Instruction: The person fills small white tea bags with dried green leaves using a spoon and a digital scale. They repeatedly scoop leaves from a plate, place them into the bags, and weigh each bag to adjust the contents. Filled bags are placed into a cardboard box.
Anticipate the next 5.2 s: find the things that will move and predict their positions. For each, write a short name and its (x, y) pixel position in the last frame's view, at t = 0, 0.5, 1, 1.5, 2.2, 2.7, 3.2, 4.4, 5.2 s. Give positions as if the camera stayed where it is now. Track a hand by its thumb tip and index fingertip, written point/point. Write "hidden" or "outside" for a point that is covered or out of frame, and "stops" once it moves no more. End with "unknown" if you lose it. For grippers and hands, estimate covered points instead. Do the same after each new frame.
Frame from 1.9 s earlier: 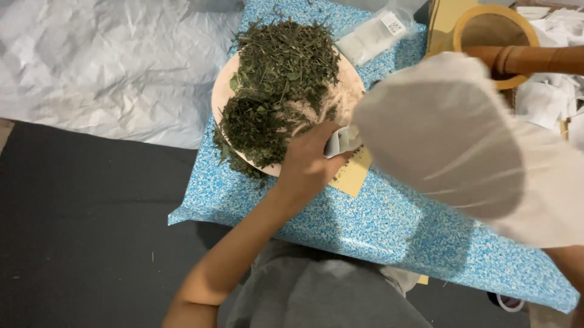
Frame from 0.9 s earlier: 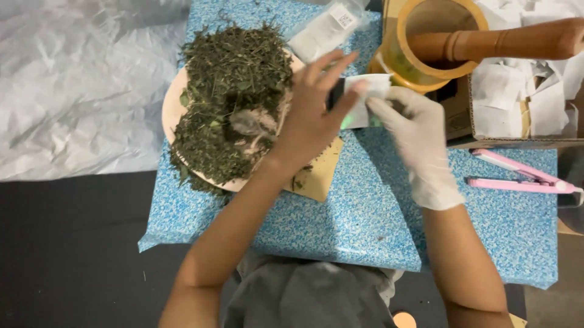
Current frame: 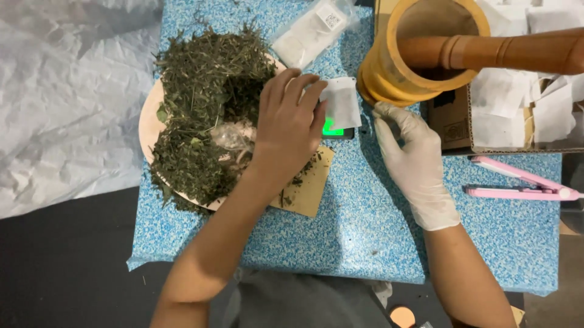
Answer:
white filled tea bag: (340, 102) (340, 102) (340, 102) (340, 102) (368, 102) (395, 156) (433, 173) (568, 50) (559, 3)
left hand: (326, 100)/(326, 83) (326, 103)/(322, 87) (324, 102)/(321, 90) (325, 104)/(321, 92) (341, 115)/(332, 98) (373, 163)/(376, 159) (410, 178)/(416, 172) (580, 88)/outside (576, 57)/outside
right hand: (379, 119)/(380, 105) (376, 119)/(376, 106) (370, 118)/(370, 110) (362, 112)/(363, 112) (377, 126)/(383, 120) (401, 152)/(399, 156) (428, 168)/(435, 171) outside/(583, 61) outside

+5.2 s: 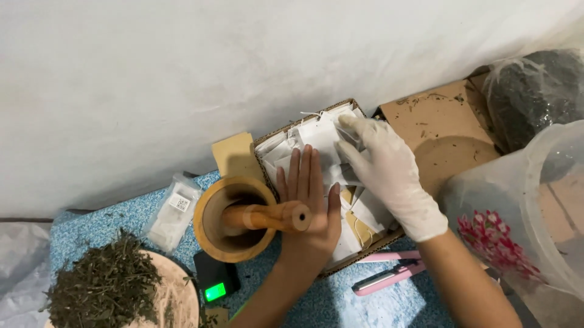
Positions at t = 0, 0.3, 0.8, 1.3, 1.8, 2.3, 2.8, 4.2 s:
pink plate of dried leaves: (126, 293) (126, 293) (126, 293) (126, 293) (126, 293) (126, 293) (137, 319) outside
left hand: (336, 187)/(316, 153) (345, 221)/(341, 188) (287, 325)/(288, 313) outside outside outside outside outside
right hand: (341, 146)/(344, 119) (345, 203)/(342, 185) outside/(256, 323) (241, 326)/(238, 319) (245, 323)/(245, 316) outside outside outside

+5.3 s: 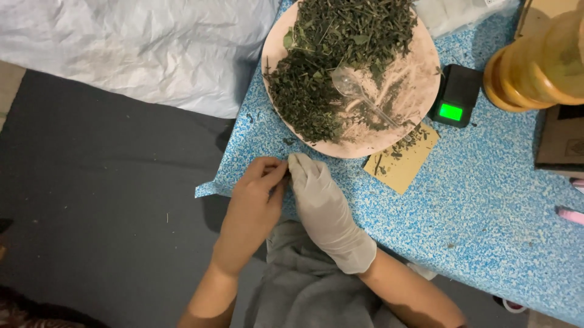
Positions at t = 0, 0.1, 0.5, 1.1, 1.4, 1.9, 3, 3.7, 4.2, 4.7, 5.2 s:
pink plate of dried leaves: (351, 69) (351, 69) (351, 69) (357, 73) (364, 86) (362, 92) stops
small clump of dried leaves: (288, 172) (291, 174) (302, 113) hidden hidden hidden hidden hidden hidden hidden hidden
left hand: (283, 174)/(291, 162) (285, 175)/(291, 161) (296, 117)/(305, 104) (268, 58)/(266, 45) (280, 109)/(285, 102) (279, 126)/(266, 102) (467, 180)/(465, 187) (370, 99)/(372, 90) (371, 92)/(374, 79) stops
right hand: (297, 174)/(293, 152) (296, 172)/(298, 153) (311, 117)/(302, 102) (378, 138)/(377, 115) (394, 156)/(392, 137) (377, 156)/(374, 135) (379, 154)/(373, 142) (363, 139)/(367, 132) (350, 151)/(357, 133) (350, 153)/(356, 128) (381, 136)/(390, 114)

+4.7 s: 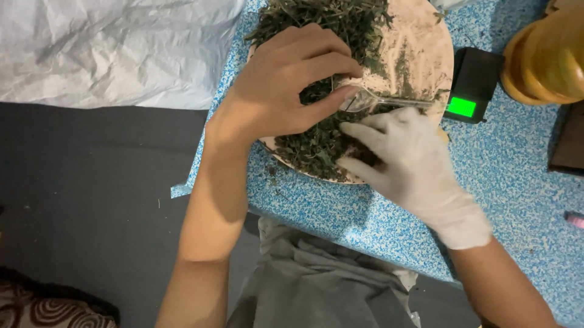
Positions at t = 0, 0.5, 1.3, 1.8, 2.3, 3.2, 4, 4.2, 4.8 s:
left hand: (354, 90)/(360, 72) (354, 92)/(362, 73) (351, 90)/(359, 73) (349, 91)/(357, 74) (341, 68)/(351, 42) (330, 42)/outside (330, 40)/(340, 1) stops
right hand: (336, 156)/(344, 126) (372, 136)/(382, 112) (375, 125)/(385, 114) (379, 100)/(399, 95) (378, 71)/(391, 51) (404, 127)/(413, 112) (381, 122)/(386, 106) (366, 119)/(371, 113) (333, 154)/(337, 117)

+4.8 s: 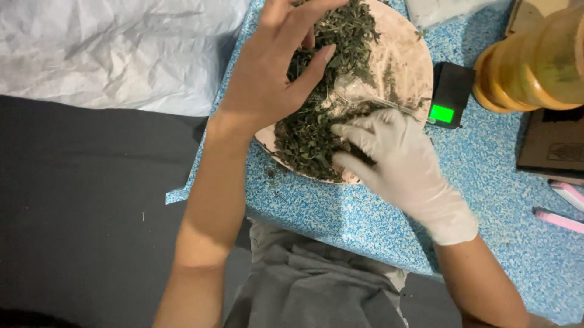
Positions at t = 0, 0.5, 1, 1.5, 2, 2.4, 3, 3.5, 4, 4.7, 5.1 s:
right hand: (334, 154)/(338, 119) (342, 151)/(348, 135) (400, 137)/(400, 108) (392, 131)/(398, 116) (334, 159)/(340, 115) (331, 146)/(337, 131) (384, 128)/(396, 122) (401, 121)/(406, 103) (333, 147)/(336, 111) (371, 127)/(377, 116) (369, 138)/(367, 123)

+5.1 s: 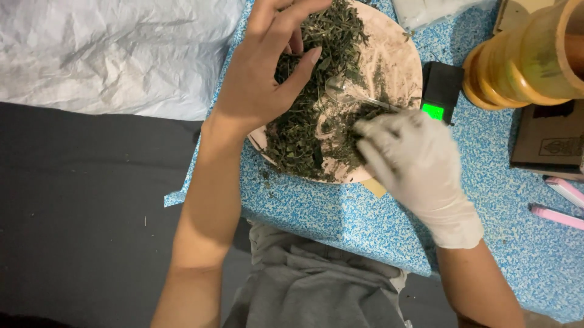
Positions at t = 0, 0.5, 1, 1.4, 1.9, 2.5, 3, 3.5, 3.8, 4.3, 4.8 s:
right hand: (357, 138)/(355, 124) (332, 157)/(335, 143) (346, 122)/(359, 131) (308, 177)/(326, 146) (330, 162)/(338, 149) (401, 122)/(397, 104) (336, 183)/(339, 166) (307, 175)/(327, 139) (313, 160)/(324, 146) (376, 124)/(384, 116) (343, 143)/(348, 120)

